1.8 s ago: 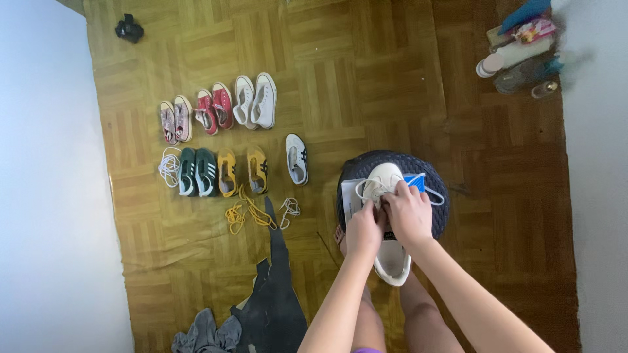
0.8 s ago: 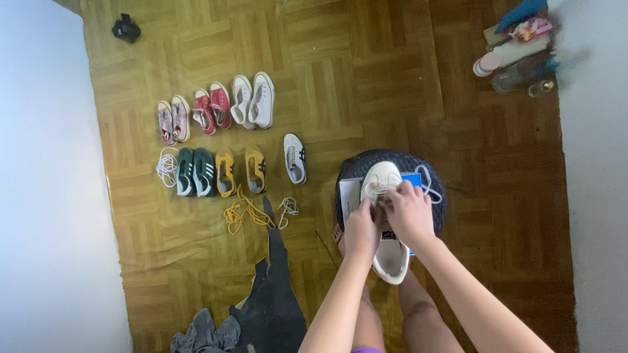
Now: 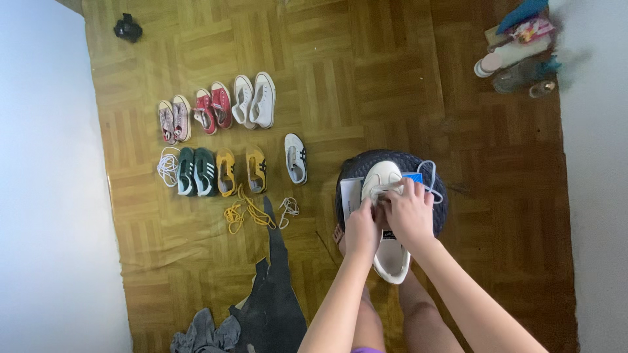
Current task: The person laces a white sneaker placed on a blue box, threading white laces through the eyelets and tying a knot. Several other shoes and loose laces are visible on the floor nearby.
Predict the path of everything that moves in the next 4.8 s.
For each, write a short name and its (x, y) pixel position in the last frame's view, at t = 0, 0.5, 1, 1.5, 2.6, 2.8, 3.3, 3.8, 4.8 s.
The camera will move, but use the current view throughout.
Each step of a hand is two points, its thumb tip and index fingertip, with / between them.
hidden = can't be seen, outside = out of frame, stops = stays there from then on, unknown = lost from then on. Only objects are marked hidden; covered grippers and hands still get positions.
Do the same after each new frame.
white shoelace: (388, 190) (389, 194) (390, 198) (390, 201) (387, 223) (389, 218) (386, 198) stops
left hand: (380, 205)/(374, 207) (379, 209)/(373, 212) (379, 208)/(373, 213) (380, 209)/(373, 216) (390, 247)/(394, 258) (378, 245)/(375, 253) (381, 213)/(376, 201) (378, 210)/(372, 205) (378, 211)/(374, 213)
right hand: (386, 205)/(388, 197) (395, 209)/(401, 206) (400, 207)/(407, 207) (406, 217)/(413, 222) (388, 312)/(387, 310) (410, 243)/(412, 240) (394, 217)/(396, 194) (394, 218)/(399, 206) (392, 217)/(397, 205)

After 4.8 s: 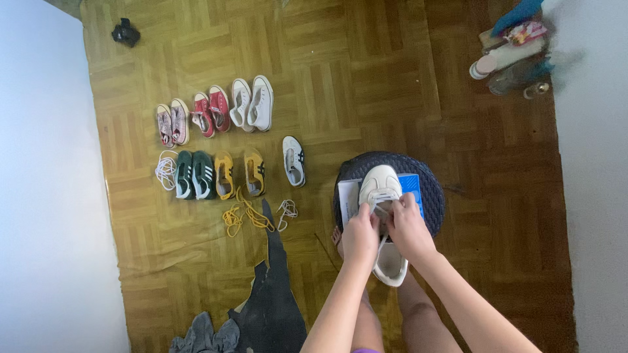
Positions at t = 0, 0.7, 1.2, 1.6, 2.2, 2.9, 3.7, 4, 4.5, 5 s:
white shoelace: (382, 202) (380, 203) (380, 200) (379, 202) (378, 203) (383, 216) (379, 228) (382, 244) (392, 313) outside
left hand: (375, 215)/(371, 216) (379, 232)/(374, 223) (387, 221)/(379, 225) (382, 216)/(385, 225) (385, 208)/(391, 217) (390, 225)/(390, 229) (390, 258)/(375, 248) (387, 257)/(368, 251) (420, 329)/(411, 304) outside
right hand: (389, 220)/(393, 208) (395, 230)/(404, 213) (395, 225)/(401, 208) (392, 225)/(397, 203) (388, 223)/(386, 207) (383, 221)/(378, 214) (369, 228)/(377, 223) (374, 239)/(372, 232) (393, 267)/(384, 258) (411, 289)/(391, 269)

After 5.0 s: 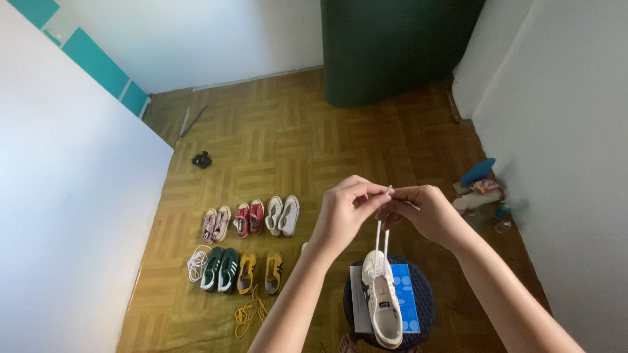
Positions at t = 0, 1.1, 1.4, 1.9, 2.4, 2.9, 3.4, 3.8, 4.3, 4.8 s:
white sneaker with dark stripes: (382, 298) (382, 298) (382, 298) (382, 298) (382, 298) (382, 298) (387, 287) (386, 290) (385, 285) (386, 290)
white shoelace: (382, 235) (386, 226) (388, 224) (391, 220) (374, 224) (374, 228) (365, 201) (359, 170) (356, 162) (393, 232)
left hand: (386, 198)/(388, 192) (380, 186)/(380, 181) (387, 178)/(389, 173) (394, 176)/(397, 169) (354, 179)/(356, 178) (363, 190)/(364, 188) (346, 188)/(348, 188) (308, 153)/(308, 150) (306, 138)/(308, 138) (375, 218)/(377, 212)
right hand: (388, 204)/(380, 202) (397, 186)/(395, 182) (402, 182)/(399, 178) (407, 180)/(405, 174) (410, 218)/(403, 220) (362, 294)/(358, 293) (379, 251)/(381, 245) (383, 256)/(383, 251) (378, 258)/(386, 254) (382, 261)/(388, 257)

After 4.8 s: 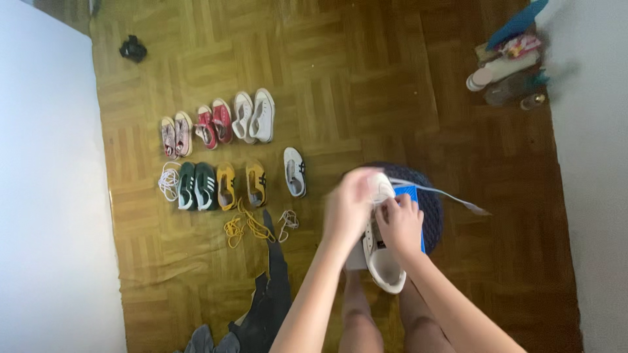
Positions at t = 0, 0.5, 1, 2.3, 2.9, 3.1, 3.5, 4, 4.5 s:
white shoelace: (394, 186) (372, 196) (373, 195) (382, 186) (379, 186) (375, 184) (380, 184) (385, 186) (391, 188)
left hand: (371, 185)/(374, 174) (361, 213)/(363, 211) (368, 207)/(372, 200) (381, 190)/(376, 191) (381, 188)/(375, 192) (353, 186)/(348, 189) (396, 178)/(390, 176) (395, 181)/(389, 183) (392, 131)/(391, 146)
right hand: (379, 213)/(386, 205) (371, 208)/(379, 206) (378, 194)/(378, 200) (404, 182)/(394, 184) (411, 175)/(401, 176) (427, 170)/(419, 171) (406, 176)/(396, 179) (398, 189)/(404, 186) (414, 211)/(413, 215)

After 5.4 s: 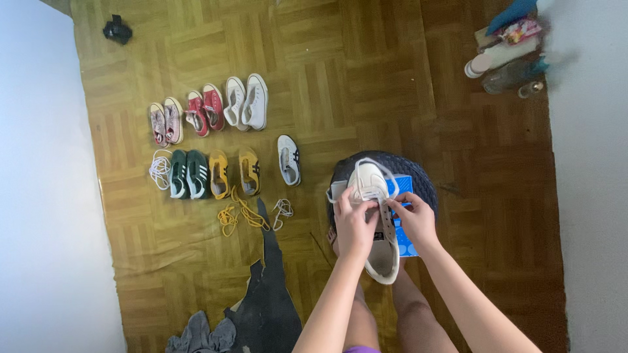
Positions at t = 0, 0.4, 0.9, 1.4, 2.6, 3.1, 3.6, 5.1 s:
white shoelace: (373, 191) (371, 192) (373, 193) (381, 172) (380, 192) (374, 198) (382, 191) (369, 199)
left hand: (378, 214)/(374, 208) (375, 212)/(373, 205) (375, 211)/(371, 207) (376, 209)/(372, 207) (374, 209)/(368, 208) (342, 208)/(338, 212) (381, 208)/(374, 203) (339, 214)/(334, 217)
right hand: (390, 202)/(393, 207) (386, 203)/(391, 204) (386, 199)/(385, 203) (396, 113)/(387, 112) (381, 215)/(394, 213) stops

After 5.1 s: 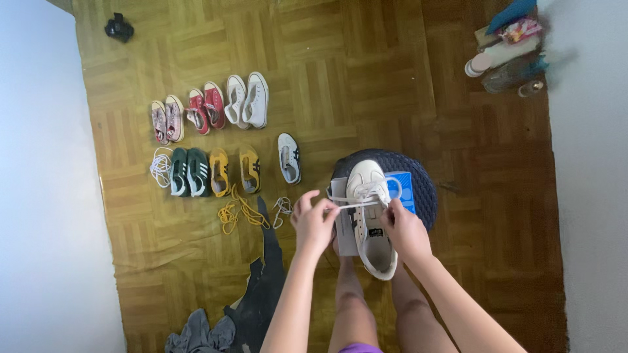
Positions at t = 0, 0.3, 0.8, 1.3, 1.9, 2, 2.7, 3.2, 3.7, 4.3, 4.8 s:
left hand: (340, 213)/(334, 215) (367, 208)/(364, 200) (368, 209)/(362, 209) (370, 207)/(367, 203) (352, 213)/(346, 214) (349, 212)/(341, 207) (374, 206)/(367, 206) (361, 205)/(356, 205) (359, 206)/(355, 205) stops
right hand: (383, 214)/(391, 211) (383, 214)/(391, 210) (383, 215)/(392, 211) (383, 216)/(392, 213) (382, 215)/(392, 214) (382, 214)/(392, 214) (380, 212)/(392, 214) (382, 213)/(392, 214) (381, 214)/(393, 216) (381, 218)/(385, 200) (383, 214)/(394, 214)

